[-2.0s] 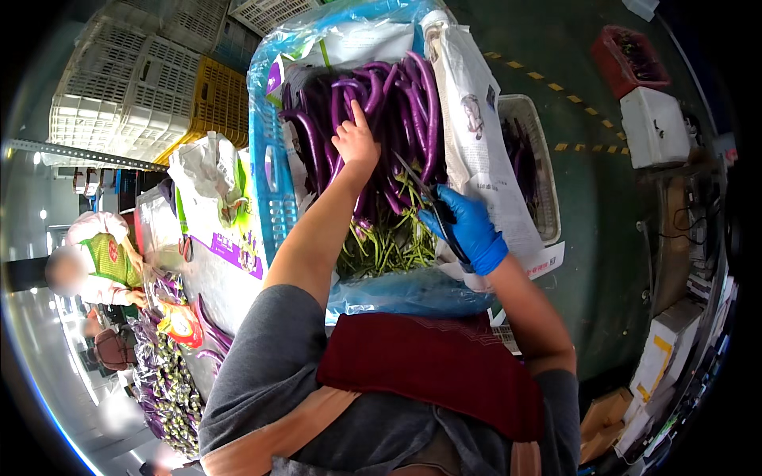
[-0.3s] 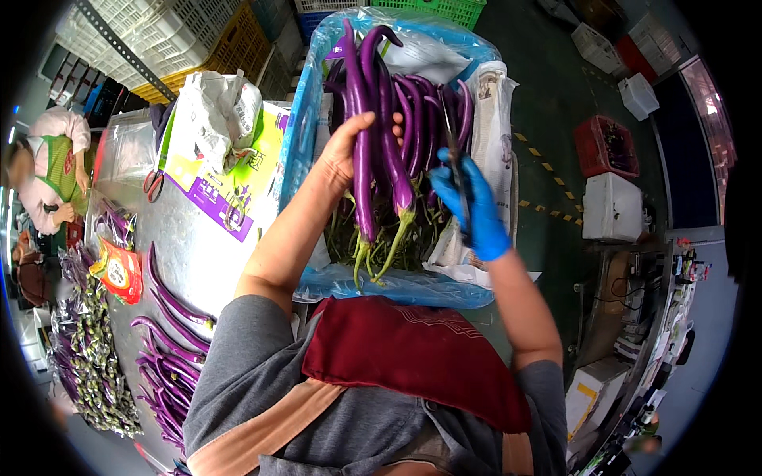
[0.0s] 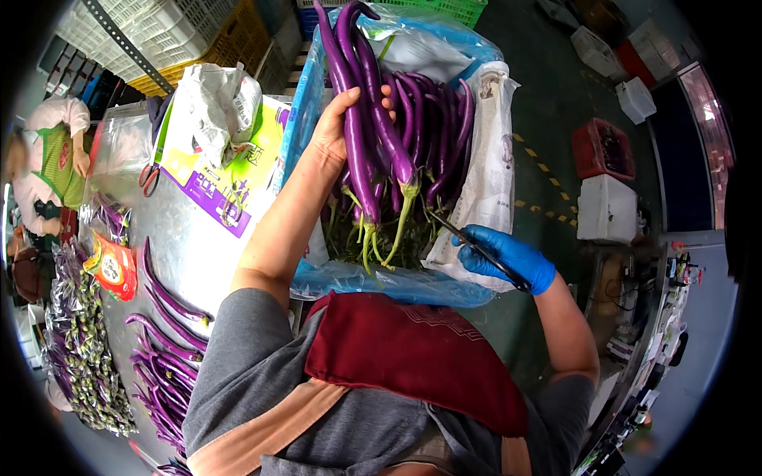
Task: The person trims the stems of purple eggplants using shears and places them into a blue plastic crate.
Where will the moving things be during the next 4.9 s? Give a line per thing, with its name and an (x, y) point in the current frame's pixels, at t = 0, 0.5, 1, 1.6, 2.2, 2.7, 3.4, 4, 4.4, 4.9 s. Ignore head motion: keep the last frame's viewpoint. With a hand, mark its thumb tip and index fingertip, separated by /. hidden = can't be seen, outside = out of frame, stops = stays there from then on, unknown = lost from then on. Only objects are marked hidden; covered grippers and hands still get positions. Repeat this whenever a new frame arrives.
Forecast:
black-handled shears: (476, 249) (449, 243) (424, 233) (446, 239) (434, 233) (431, 232) (472, 211) (463, 210) (458, 214) (455, 217)
bunch of purple eggplants: (364, 117) (378, 117) (404, 125) (392, 113) (394, 109) (392, 117) (174, 324) (197, 328) (197, 328) hidden
bunch of purple eggplants: hidden hidden hidden hidden hidden hidden hidden (344, 124) (343, 128) (367, 107)
left hand: (358, 90)/(387, 90) (355, 105)/(382, 97) (362, 118)/(394, 103) (402, 90)/(394, 82) (412, 99)/(395, 85) (403, 98)/(386, 85) (180, 318)/(155, 321) (362, 163)/(340, 128) (357, 162)/(332, 135) (385, 123)/(354, 95)
right hand: (471, 232)/(455, 237) (437, 247)/(442, 234) (401, 231)/(409, 221) (435, 255)/(433, 233) (418, 237)/(424, 222) (422, 236)/(431, 224) (456, 210)/(457, 201) (455, 210)/(453, 199) (451, 211)/(450, 197) (445, 219)/(445, 201)

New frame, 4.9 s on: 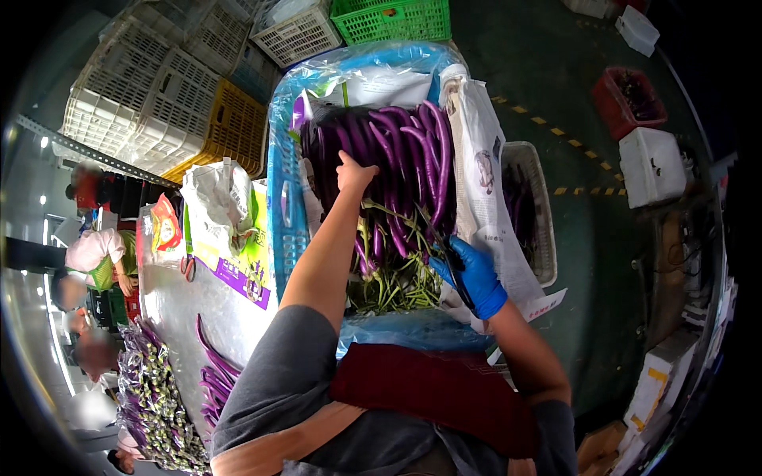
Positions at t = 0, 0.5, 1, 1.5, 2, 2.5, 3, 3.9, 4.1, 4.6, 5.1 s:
black-handled shears: (449, 258) (441, 255) (442, 259) (446, 249) (436, 281) (434, 292) (426, 290) (419, 282) (419, 286) (421, 281) (464, 247)
bunch of purple eggplants: (350, 161) (350, 175) (368, 151) (357, 165) (324, 174) (329, 188) (323, 192) (378, 178) (364, 172) (337, 152) (181, 309)
left hand: (373, 170)/(336, 152) (361, 206)/(335, 170) (395, 170)/(358, 147) (369, 171)/(372, 162) (301, 192)/(347, 164) (307, 211)/(359, 175) (309, 214)/(352, 181) (376, 215)/(388, 154) (373, 204)/(377, 147) (358, 163)/(334, 127) (205, 309)/(187, 300)
right hand: (438, 263)/(435, 245) (437, 263)/(432, 248) (434, 265)/(430, 249) (442, 255)/(435, 241) (429, 276)/(417, 276) (423, 303)/(420, 294) (421, 304)/(423, 278) (405, 291)/(404, 289) (411, 307)/(419, 287) (406, 292)/(417, 274) (448, 252)/(448, 244)

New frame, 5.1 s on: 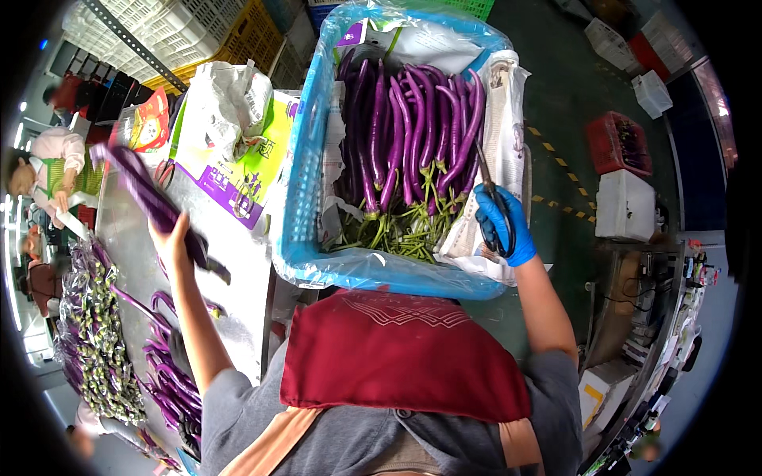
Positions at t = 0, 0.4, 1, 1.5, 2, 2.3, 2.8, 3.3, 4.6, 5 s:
black-handled shears: (493, 198) (491, 191) (485, 191) (475, 197) (469, 197) (469, 194) (470, 194) (469, 191) (460, 234) (453, 225)
bunch of purple eggplants: (157, 209) (185, 311) hidden hidden hidden hidden hidden hidden hidden hidden
bunch of purple eggplants: hidden hidden (348, 141) (360, 127) (368, 150) (392, 149) (384, 152) (391, 139) (376, 115) (397, 111)
left hand: (186, 214)/(165, 201) (196, 310)/(167, 308) (363, 175)/(342, 169) (379, 151)/(345, 144) (387, 182)/(370, 166) (400, 190)/(381, 169) (399, 171)/(377, 163) (389, 139)/(401, 146) (377, 101)/(391, 107) (412, 115)/(409, 106)
right hand: (479, 198)/(477, 192) (477, 190)/(475, 184) (471, 195)/(473, 181) (463, 196)/(465, 179) (471, 189)/(464, 179) (466, 194)/(462, 182) (465, 191)/(462, 180) (466, 192)/(460, 181) (453, 248)/(458, 228) (452, 227)/(454, 216)

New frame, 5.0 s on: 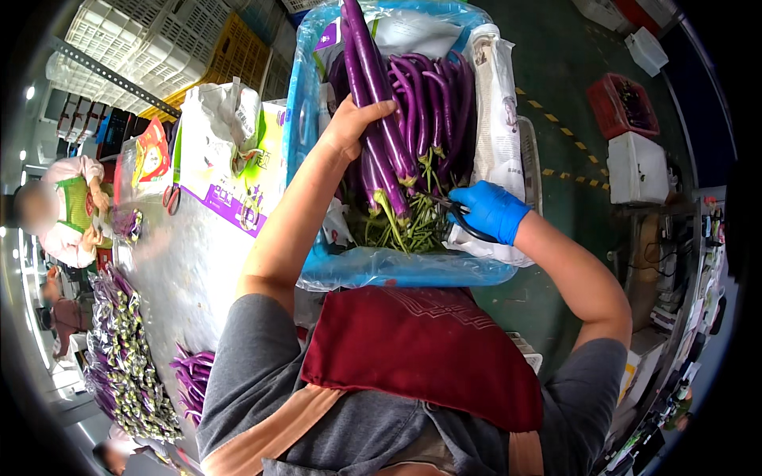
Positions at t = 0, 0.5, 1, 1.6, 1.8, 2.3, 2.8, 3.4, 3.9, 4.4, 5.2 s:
black-handled shears: (454, 211) (453, 208) (445, 216) (491, 163) (500, 165) (501, 168) (492, 169) (493, 173) (493, 174) (491, 169) (489, 121)
bunch of purple eggplants: (374, 105) (378, 94) (376, 97) (183, 310) (210, 338) stops
bunch of purple eggplants: hidden hidden hidden hidden hidden (362, 150) (374, 144) (386, 142) (391, 144) (388, 115) (367, 92)
left hand: (392, 106)/(389, 98) (399, 97)/(389, 88) (394, 96)/(382, 89) (192, 303)/(186, 304) (199, 320)/(181, 327) (375, 168)/(351, 159) (387, 152)/(365, 149) (400, 144)/(405, 143) (409, 148)/(419, 150) (402, 138)/(410, 127) (375, 136)/(388, 100)
right hand: (453, 213)/(454, 202) (443, 223)/(452, 206) (440, 226)/(446, 217) (483, 169)/(477, 161) (491, 171)/(485, 160) (501, 166)/(485, 158) (490, 175)/(479, 162) (494, 167)/(474, 167) (494, 166)/(476, 167) (488, 166)/(473, 160) (458, 139)/(462, 101)

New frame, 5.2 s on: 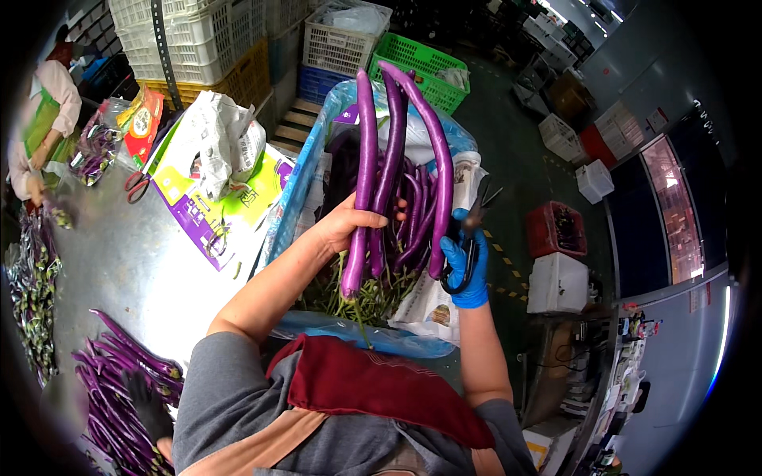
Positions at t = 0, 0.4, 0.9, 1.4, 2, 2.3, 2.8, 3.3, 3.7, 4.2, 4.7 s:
black-handled shears: (469, 233) (403, 244) (424, 296) (446, 297) (411, 297) (379, 293) (403, 297) (429, 289) (461, 265) (463, 276) (461, 280)
bunch of purple eggplants: (391, 184) (378, 197) (341, 189) (351, 199) (346, 195) (348, 195) (346, 190) (272, 171) (115, 325) (152, 300) (152, 300)
left hand: (388, 221)/(401, 195) (373, 208)/(394, 199) (309, 182)/(366, 185) (344, 187)/(373, 198) (347, 184)/(363, 185) (349, 185)/(363, 184) (354, 184)/(357, 180) (277, 154)/(289, 155) (123, 321)/(114, 319) (264, 214)/(264, 208) (366, 220)/(367, 226)
right hand: (444, 241)/(453, 214) (386, 259)/(393, 228) (409, 305)/(411, 279) (433, 299)/(425, 296) (402, 304)/(407, 294) (368, 296)/(372, 286) (402, 305)/(394, 286) (419, 294)/(421, 278) (450, 268)/(450, 258) (454, 276)/(453, 264) (466, 276)/(451, 266)

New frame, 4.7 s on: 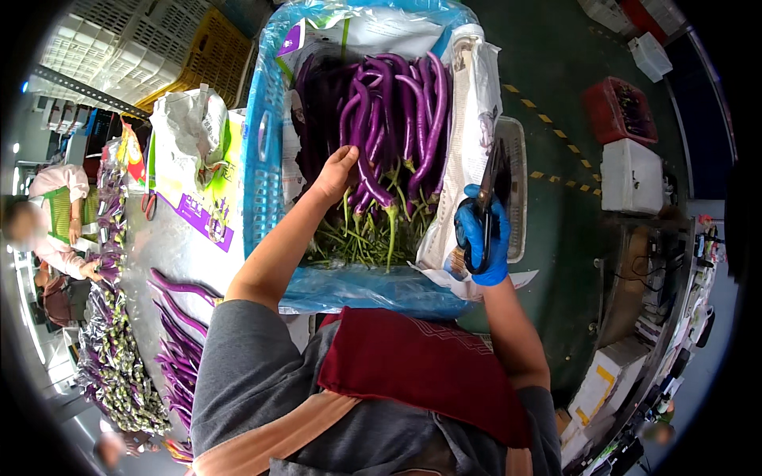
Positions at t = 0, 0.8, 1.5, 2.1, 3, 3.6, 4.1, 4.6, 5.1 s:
black-handled shears: (482, 208) (498, 199) (491, 209) (468, 210) (405, 215) (399, 222) (400, 227) (436, 193) (479, 194)
bunch of purple eggplants: (361, 149) (399, 114) (433, 125) (345, 113) (302, 113) (304, 116) (327, 103) (152, 224) (188, 329)
left hand: (359, 147)/(365, 152) (411, 146)/(395, 134) (460, 157)/(450, 150) (354, 118)/(376, 107) (320, 128)/(342, 116) (332, 120)/(339, 111) (351, 127)/(347, 103) (177, 237)/(163, 223) (151, 302)/(138, 304)
right hand: (490, 201)/(467, 190) (478, 197)/(484, 178) (492, 208)/(474, 194) (469, 200)/(452, 195) (399, 229)/(408, 214) (388, 237)/(396, 218) (389, 232)/(398, 220) (428, 195)/(421, 188) (459, 196)/(463, 176)

